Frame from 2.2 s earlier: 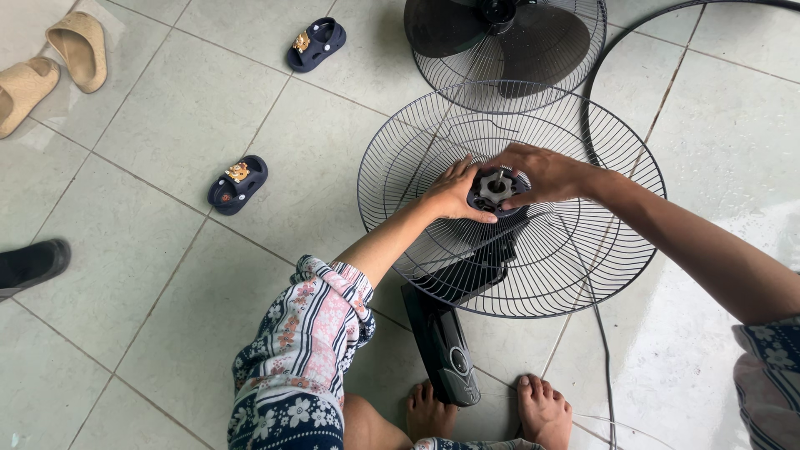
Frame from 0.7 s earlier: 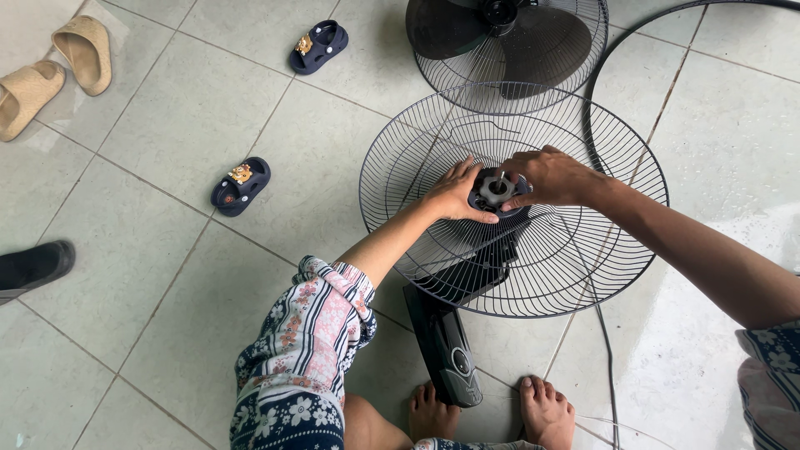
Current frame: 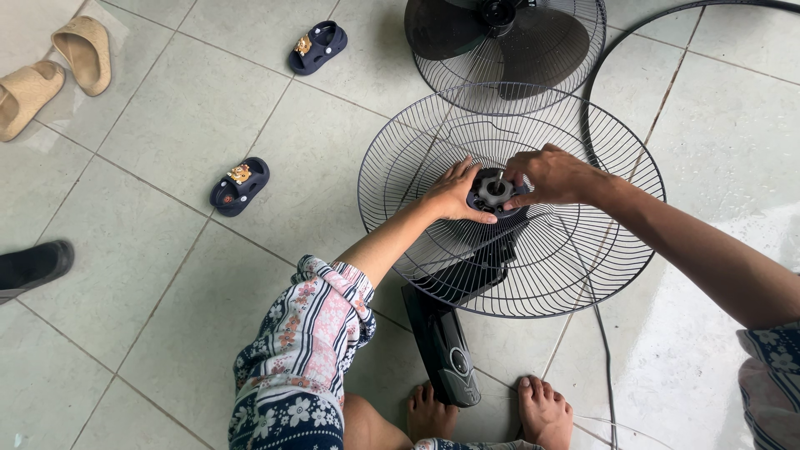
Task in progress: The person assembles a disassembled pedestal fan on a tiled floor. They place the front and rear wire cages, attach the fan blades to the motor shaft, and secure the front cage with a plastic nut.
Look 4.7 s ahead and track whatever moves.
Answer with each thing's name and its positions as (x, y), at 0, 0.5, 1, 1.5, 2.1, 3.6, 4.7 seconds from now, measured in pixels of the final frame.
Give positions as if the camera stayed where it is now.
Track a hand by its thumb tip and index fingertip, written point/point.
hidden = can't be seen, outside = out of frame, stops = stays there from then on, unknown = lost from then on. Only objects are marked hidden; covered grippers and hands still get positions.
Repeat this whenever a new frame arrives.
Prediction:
right hand: (510, 213)/(515, 187) (507, 207)/(494, 177) (505, 211)/(489, 169) (512, 210)/(512, 177) (510, 203)/(507, 180) (488, 206)/(498, 172) (488, 206)/(502, 181)

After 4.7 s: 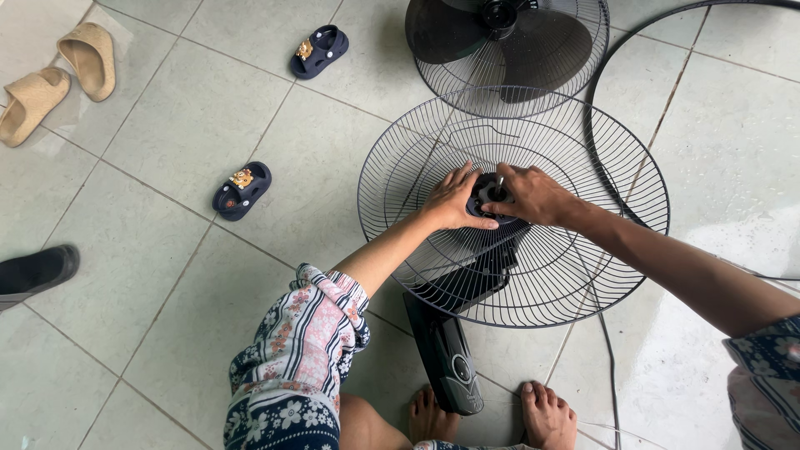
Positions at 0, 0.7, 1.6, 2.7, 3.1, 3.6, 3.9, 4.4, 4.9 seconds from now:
right hand: (488, 210)/(503, 184) (491, 216)/(501, 179) (484, 214)/(510, 186) (505, 216)/(487, 188) (505, 218)/(492, 188) (492, 217)/(506, 188) (484, 218)/(512, 184) (483, 212)/(510, 186) (500, 223)/(503, 188)

